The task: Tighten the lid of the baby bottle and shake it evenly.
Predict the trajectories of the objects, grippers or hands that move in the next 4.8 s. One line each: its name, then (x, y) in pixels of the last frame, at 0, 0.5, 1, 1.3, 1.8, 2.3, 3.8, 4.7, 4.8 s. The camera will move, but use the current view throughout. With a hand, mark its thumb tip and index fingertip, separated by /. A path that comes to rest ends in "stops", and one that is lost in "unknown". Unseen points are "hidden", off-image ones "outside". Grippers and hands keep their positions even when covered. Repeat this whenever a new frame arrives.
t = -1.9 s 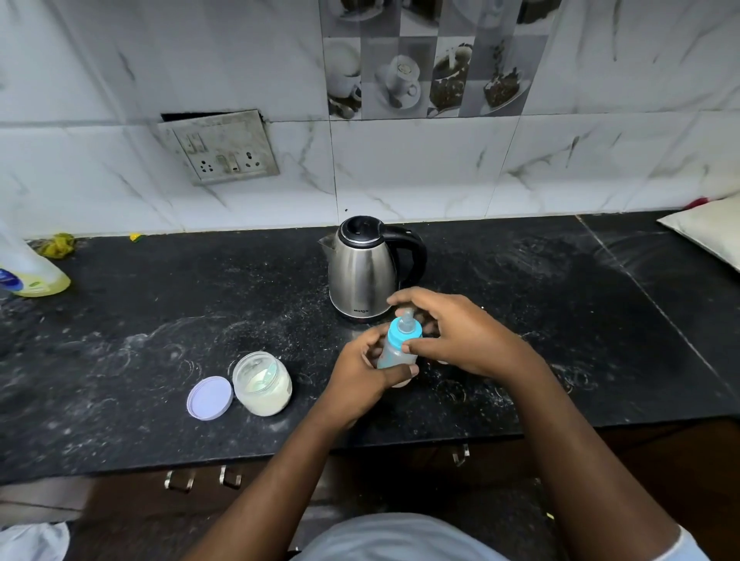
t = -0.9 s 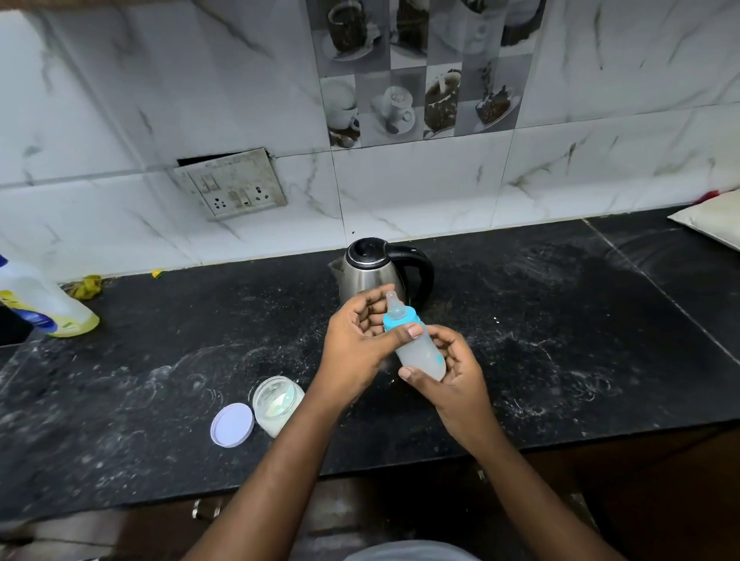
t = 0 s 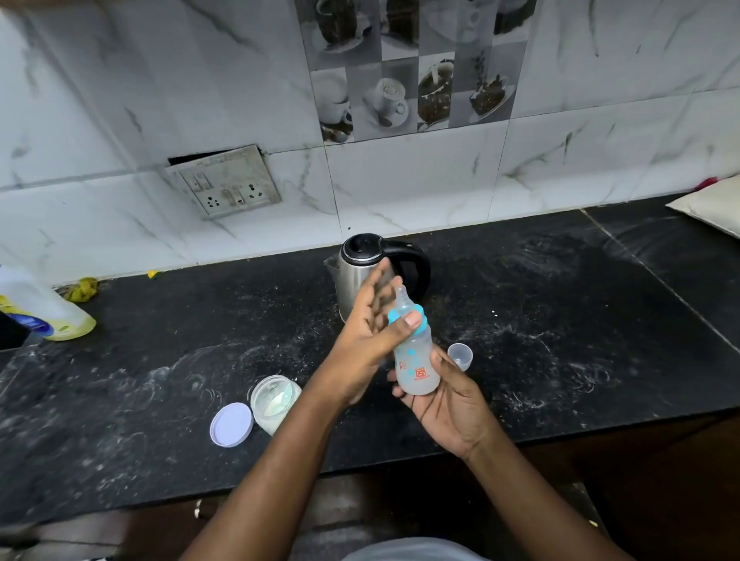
baby bottle with blue collar: (413, 350) (416, 348) (414, 354) (415, 356) (416, 360) (411, 359) (405, 355) (395, 359) (396, 361)
clear plastic bottle cap: (459, 356) (459, 356) (459, 356) (459, 356) (459, 356) (459, 356) (459, 356) (422, 318) (425, 319)
left hand: (417, 322)/(391, 267) (415, 333)/(395, 276) (429, 334)/(424, 320) (435, 334)/(424, 324) (433, 340)/(424, 328) (427, 333)/(422, 329) (431, 359)/(413, 336) (415, 373)/(401, 336) (413, 378)/(403, 341)
right hand: (423, 351)/(397, 339) (424, 348)/(401, 329) (429, 337)/(392, 338) (430, 333)/(392, 343) (428, 334)/(387, 363) (411, 339)/(381, 352) (418, 337)/(403, 360) (416, 343)/(414, 298) (420, 343)/(418, 308)

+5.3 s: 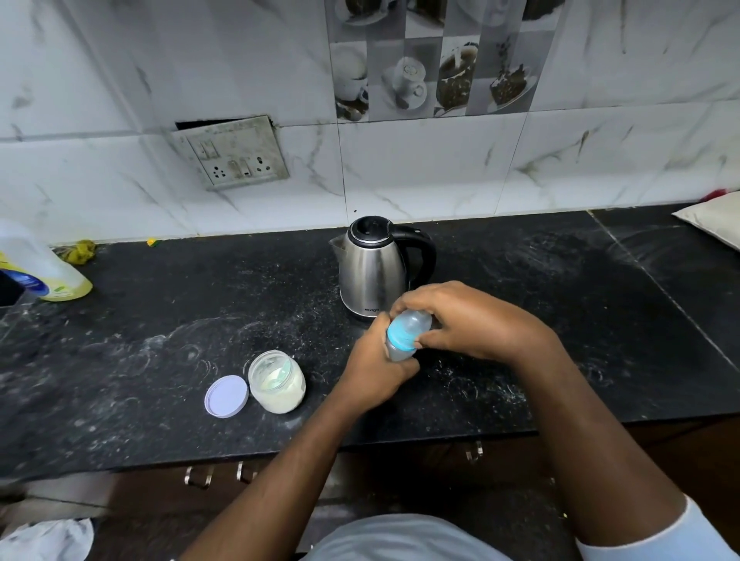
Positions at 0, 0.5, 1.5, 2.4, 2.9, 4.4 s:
baby bottle with blue collar: (400, 346) (397, 354) (387, 349) (377, 358) (394, 346) (421, 329)
clear plastic bottle cap: (414, 323) (412, 332) (401, 305) (378, 312) (407, 303) (451, 296)
left hand: (415, 365)/(409, 324) (413, 379)/(411, 341) (401, 355)/(400, 332) (370, 352)/(379, 347) (364, 398)/(360, 372) (371, 421)/(348, 382)
right hand: (422, 339)/(398, 320) (410, 351)/(392, 321) (386, 310)/(390, 290) (373, 370)/(380, 295) (396, 358)/(409, 294) (421, 336)/(444, 290)

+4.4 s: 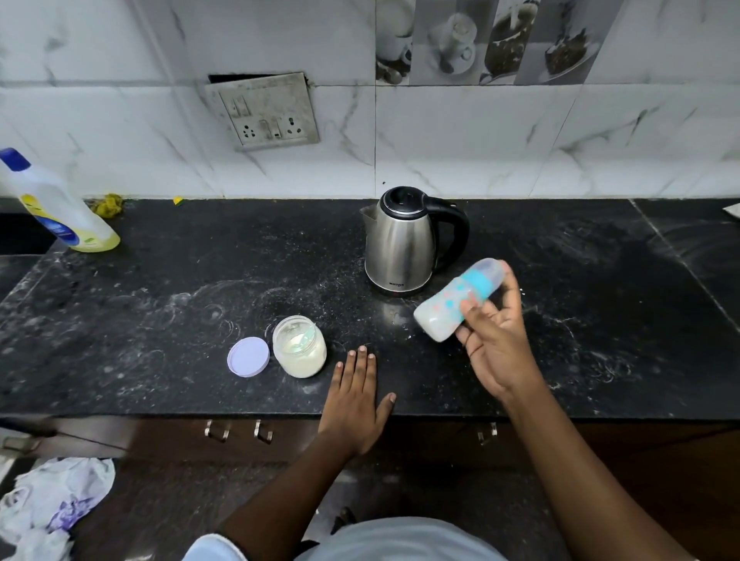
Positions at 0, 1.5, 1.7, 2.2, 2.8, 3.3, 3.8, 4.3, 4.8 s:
baby bottle with blue collar: (453, 305) (444, 323) (438, 328) (454, 319) (438, 338) (439, 327) (454, 317) (460, 320) (451, 332)
clear plastic bottle cap: (488, 273) (475, 288) (467, 289) (490, 286) (466, 296) (468, 290) (491, 286) (498, 294) (482, 294)
right hand: (453, 312)/(480, 267) (452, 320)/(477, 284) (448, 324)/(473, 281) (461, 318)/(488, 281) (452, 330)/(474, 286) (450, 322)/(474, 283) (459, 317)/(486, 282) (464, 323)/(489, 286) (463, 327)/(488, 284)

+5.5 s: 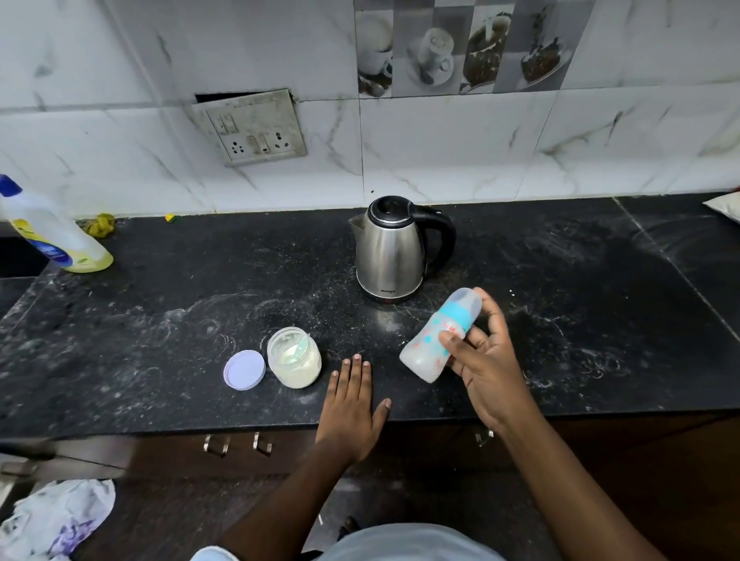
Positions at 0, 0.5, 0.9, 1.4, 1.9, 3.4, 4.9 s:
baby bottle with blue collar: (437, 340) (438, 337) (431, 341) (443, 328) (449, 327) (435, 334) (453, 319)
clear plastic bottle cap: (465, 302) (468, 300) (457, 301) (472, 289) (485, 294) (464, 294) (493, 292)
right hand: (446, 332)/(474, 290) (445, 329)/(475, 292) (441, 330)/(466, 292) (450, 321)/(478, 283) (454, 321)/(483, 289) (443, 327)/(470, 287) (455, 316)/(486, 285)

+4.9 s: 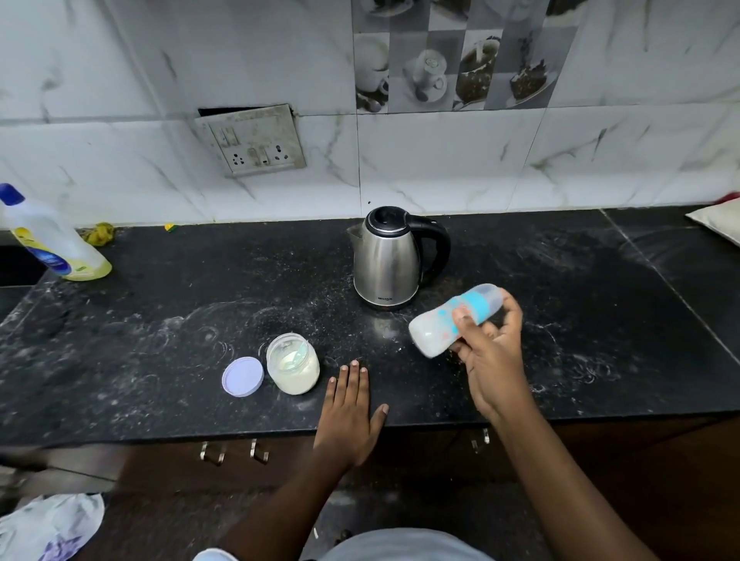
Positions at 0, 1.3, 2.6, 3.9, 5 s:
baby bottle with blue collar: (449, 324) (429, 339) (444, 322) (432, 327) (423, 333)
clear plastic bottle cap: (487, 297) (452, 296) (478, 293) (457, 288) (445, 293)
right hand: (451, 320)/(480, 291) (436, 331)/(460, 288) (444, 320)/(472, 287) (437, 318)/(465, 279) (425, 325)/(451, 283)

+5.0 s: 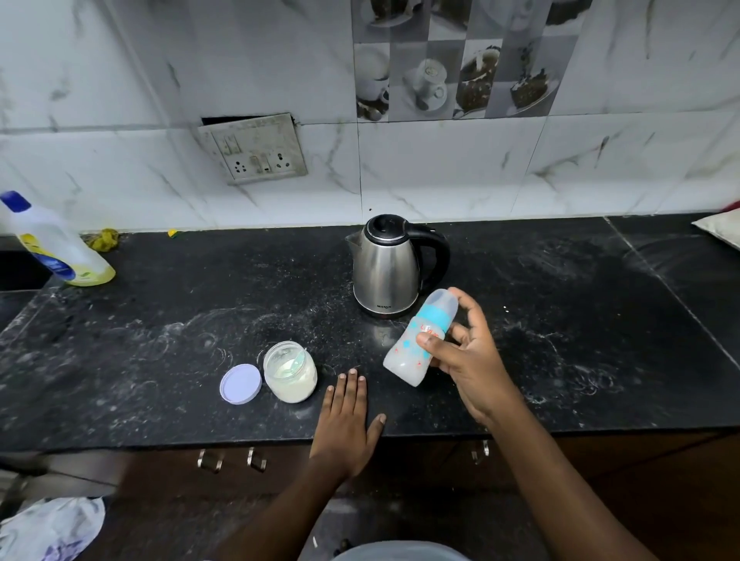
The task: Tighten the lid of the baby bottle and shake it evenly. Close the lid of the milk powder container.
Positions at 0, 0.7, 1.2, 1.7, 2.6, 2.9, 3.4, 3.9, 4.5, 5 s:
baby bottle with blue collar: (419, 344) (427, 338) (431, 333) (428, 334) (422, 341) (429, 339) (429, 341) (426, 344) (410, 357) (406, 356)
clear plastic bottle cap: (442, 303) (461, 304) (468, 304) (461, 304) (454, 308) (462, 310) (461, 310) (452, 311) (414, 339) (412, 338)
left hand: (380, 416)/(358, 379) (380, 416)/(358, 380) (380, 415)/(358, 379) (379, 416)/(357, 380) (379, 416)/(358, 382) (381, 415)/(358, 378) (380, 416)/(358, 380) (381, 416)/(360, 376) (380, 415)/(359, 378) (386, 390)/(373, 355)
right hand: (421, 335)/(447, 293) (428, 334)/(459, 300) (432, 328)/(463, 298) (427, 330)/(455, 298) (426, 331)/(456, 300) (428, 331)/(455, 303) (430, 333)/(455, 303) (425, 344)/(459, 298) (403, 365)/(420, 321) (407, 359)/(438, 326)

